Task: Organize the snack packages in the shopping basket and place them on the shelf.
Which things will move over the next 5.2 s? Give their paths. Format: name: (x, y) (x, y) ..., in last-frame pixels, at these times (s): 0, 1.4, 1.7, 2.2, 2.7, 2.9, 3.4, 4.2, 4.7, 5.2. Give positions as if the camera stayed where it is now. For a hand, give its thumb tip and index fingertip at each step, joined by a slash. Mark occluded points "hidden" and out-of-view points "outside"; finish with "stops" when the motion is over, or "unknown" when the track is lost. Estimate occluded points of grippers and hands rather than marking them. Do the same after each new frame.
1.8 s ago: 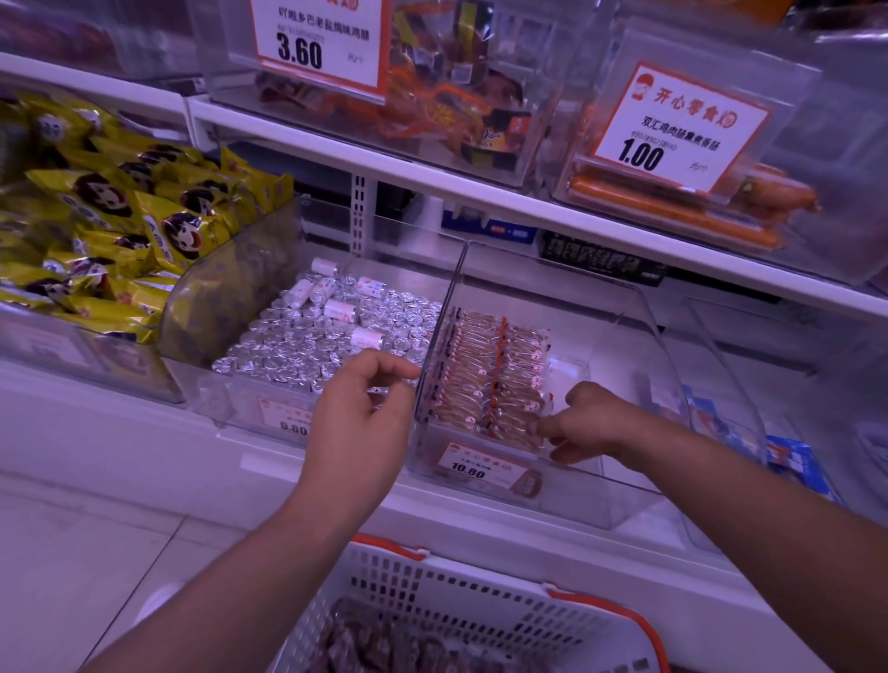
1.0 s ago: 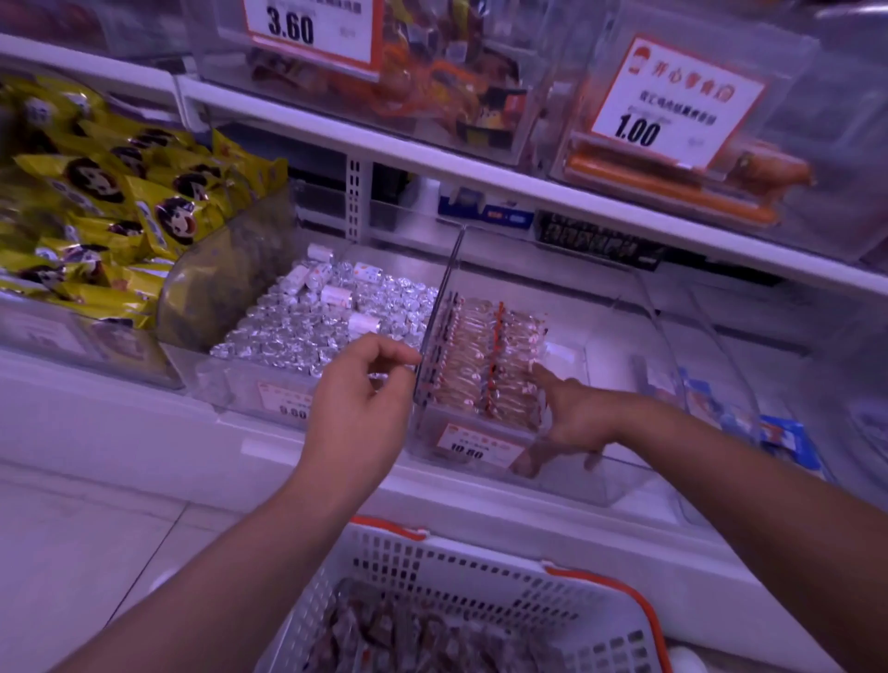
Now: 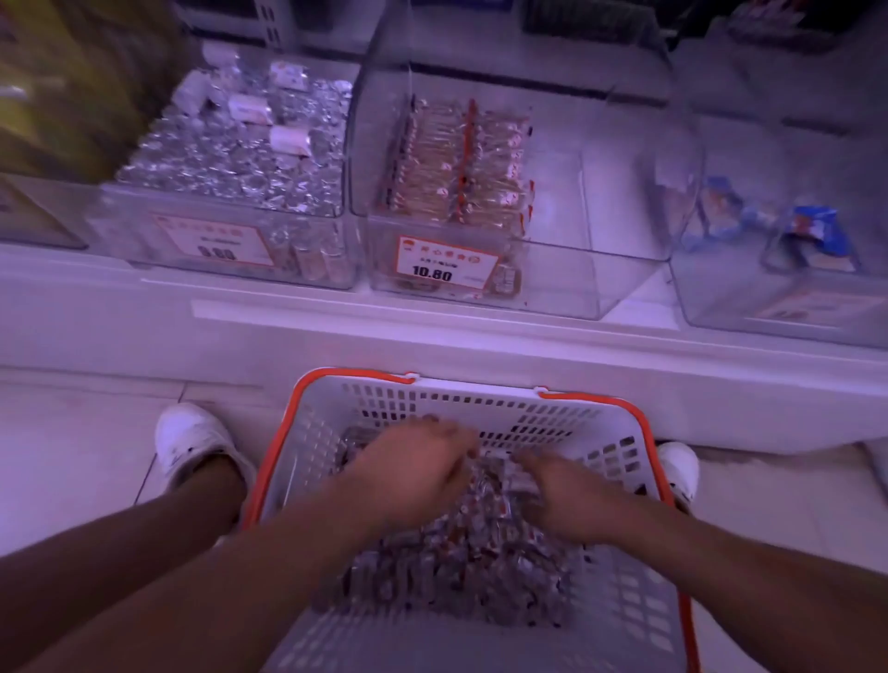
bunch of clear-wrapped brown snack packets: (493, 486) (519, 342) (527, 287) (539, 255) (584, 164) (553, 164) (501, 224) (504, 244) (507, 261) (497, 235)
left hand: (467, 459)/(471, 449) (485, 293)/(500, 328) (517, 250)/(514, 271) (550, 214)/(572, 168) (599, 114)/(576, 187) (502, 207)/(508, 203) (480, 235)/(461, 221) (499, 245)/(488, 236) (499, 247)/(479, 228) (488, 229)/(482, 218)
right hand: (512, 497)/(495, 467) (527, 343)/(551, 339) (576, 248)/(559, 273) (552, 270)/(548, 256) (654, 153)/(597, 158) (595, 177)/(612, 141) (529, 254)/(522, 233) (522, 251)/(503, 243) (532, 273)/(535, 259) (523, 187)/(527, 204)

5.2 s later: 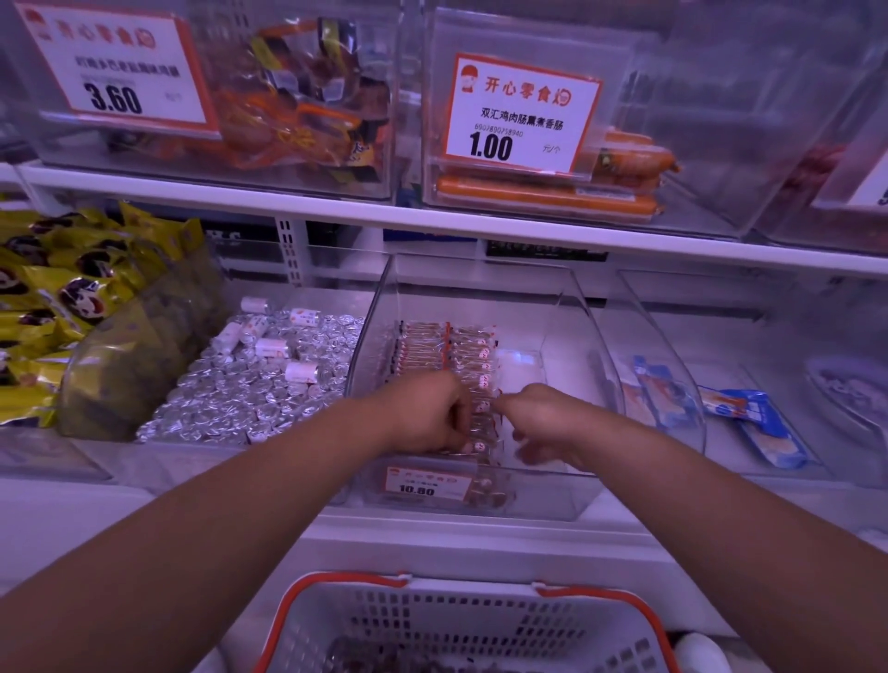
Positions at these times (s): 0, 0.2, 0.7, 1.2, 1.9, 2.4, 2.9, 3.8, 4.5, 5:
bunch of clear-wrapped brown snack packets: hidden hidden hidden hidden outside outside outside (475, 600) (500, 581) (522, 583)
left hand: (466, 442)/(461, 432) (463, 410)/(472, 393) (465, 488)/(486, 491) outside/(400, 649) (383, 671)/(374, 661) outside outside/(386, 672) (478, 580)/(490, 573) (513, 528)/(522, 535) (504, 495)/(540, 524)
right hand: (493, 405)/(498, 417) (466, 372)/(444, 387) (529, 424)/(512, 397) outside/(490, 666) outside/(473, 661) (412, 650)/(427, 667) outside (479, 564)/(469, 556) (506, 562)/(507, 530) (481, 548)/(523, 455)

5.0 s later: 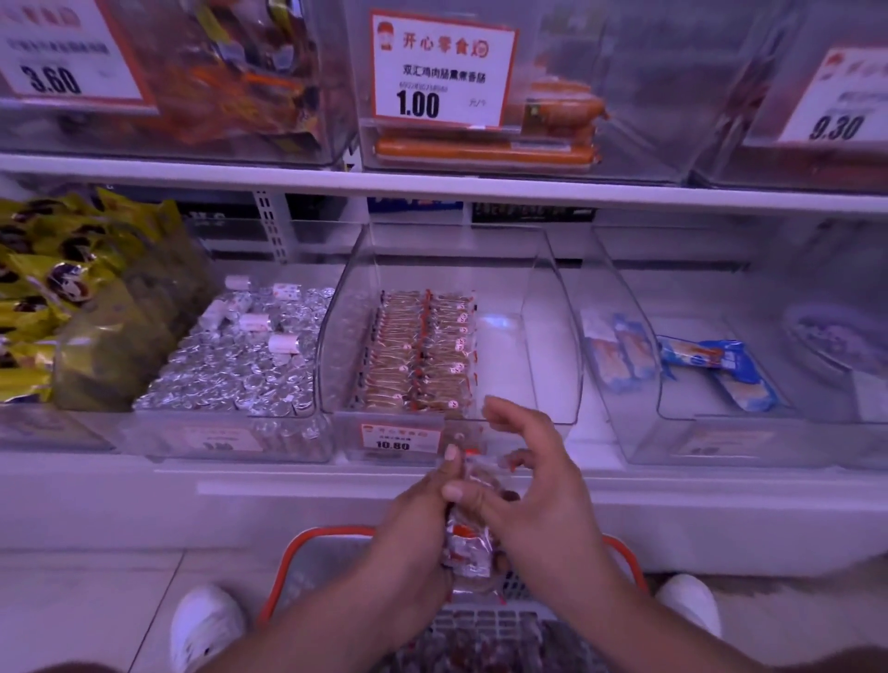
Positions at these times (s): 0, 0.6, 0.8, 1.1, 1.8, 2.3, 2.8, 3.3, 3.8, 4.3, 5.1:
bunch of clear-wrapped brown snack packets: (475, 516) (442, 470) (463, 477) (453, 461) (447, 450) (445, 456) (437, 449) (488, 334) (499, 314) stops
left hand: (466, 443)/(505, 470) (478, 448)/(458, 434) (457, 443)/(464, 449) (430, 426)/(446, 431) (467, 447)/(440, 383) (455, 425)/(463, 409) (426, 424)/(429, 412) (523, 371)/(517, 340) (508, 336)/(507, 301) (506, 337)/(511, 283) (509, 340)/(512, 303)
right hand: (441, 489)/(479, 404) (477, 461)/(422, 467) (480, 450)/(432, 446) (444, 484)/(420, 450) (432, 516)/(400, 456) (455, 490)/(404, 441) (419, 485)/(401, 415) (485, 375)/(476, 325) (570, 359)/(577, 306) (555, 377)/(589, 304) (552, 384)/(581, 309)

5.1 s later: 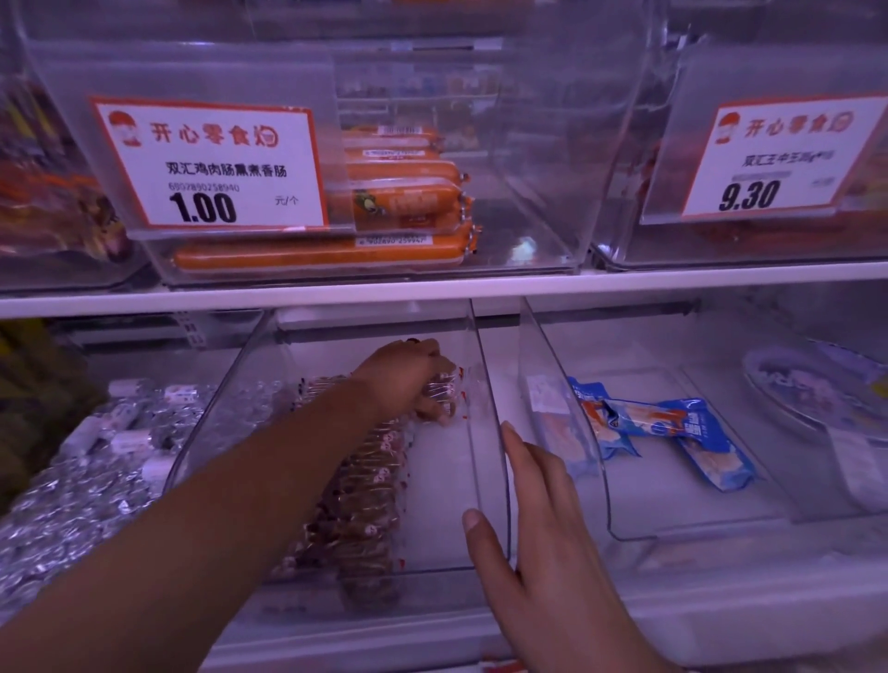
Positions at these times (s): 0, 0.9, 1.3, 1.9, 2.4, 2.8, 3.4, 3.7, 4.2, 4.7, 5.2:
left hand: (447, 423)/(449, 377) (423, 413)/(434, 400) outside outside outside outside outside (341, 672)/outside outside/(402, 635) (368, 662)/outside (388, 670)/(372, 632)
right hand: (467, 518)/(497, 411) (552, 564)/(555, 480) outside outside outside outside outside outside outside outside outside

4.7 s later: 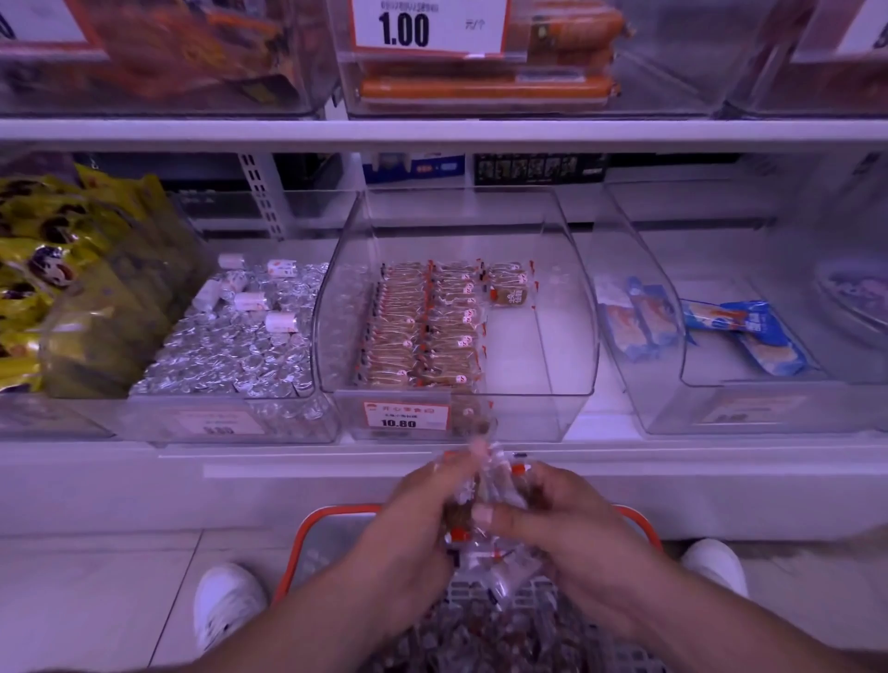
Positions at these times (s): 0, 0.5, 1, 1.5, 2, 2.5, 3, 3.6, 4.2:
bunch of clear-wrapped brown snack packets: (491, 520) (478, 501) (484, 480) (452, 476) (452, 477) (461, 448) (476, 405) (564, 284) (517, 318)
left hand: (481, 451)/(506, 474) (493, 460)/(470, 445) (468, 441)/(496, 457) (452, 445)/(465, 442) (485, 455)/(467, 447) (518, 453)/(481, 420) (488, 394)/(484, 382) (578, 271)/(565, 281) (530, 333)/(536, 295)
right hand: (469, 517)/(465, 483) (447, 561)/(458, 500) (496, 464)/(489, 450) (480, 479)/(464, 450) (471, 484)/(480, 518) (476, 490)/(429, 464) (477, 418)/(459, 399) (553, 300)/(548, 284) (646, 274)/(618, 259)

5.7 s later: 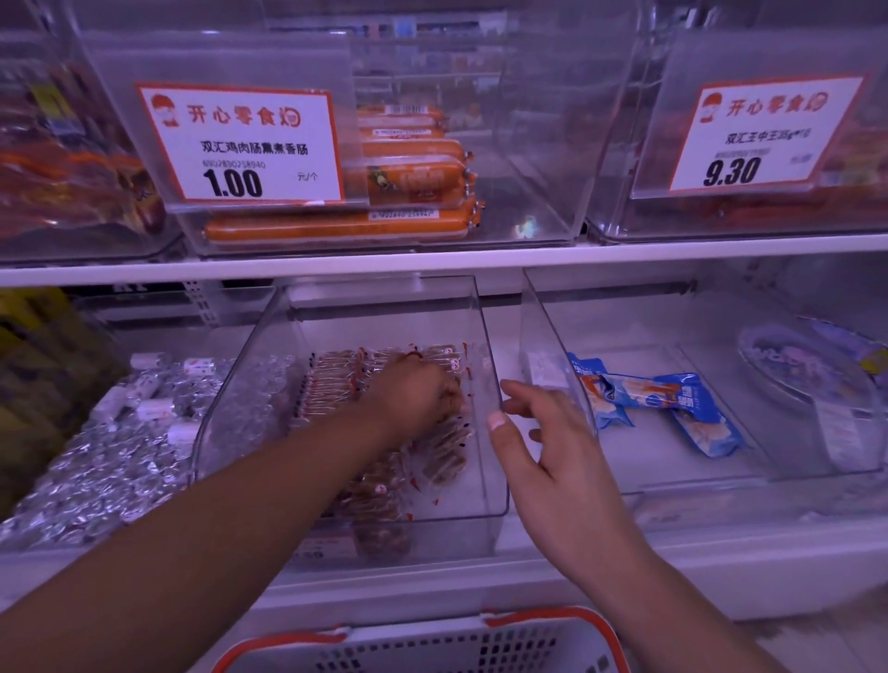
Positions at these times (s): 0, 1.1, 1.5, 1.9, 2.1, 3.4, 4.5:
bunch of clear-wrapped brown snack packets: (444, 430) (446, 406) (449, 389) (446, 392) (446, 395) (449, 400) (460, 380)
left hand: (465, 398)/(458, 400) (431, 400)/(435, 396) (432, 401)/(438, 377) (434, 407)/(438, 378) (442, 411)/(436, 381) (446, 397)/(444, 385) outside
right hand: (497, 408)/(495, 382) (499, 412)/(499, 378) (477, 451)/(482, 385) (481, 453)/(483, 384) (480, 455)/(484, 384) (484, 458)/(491, 386) outside

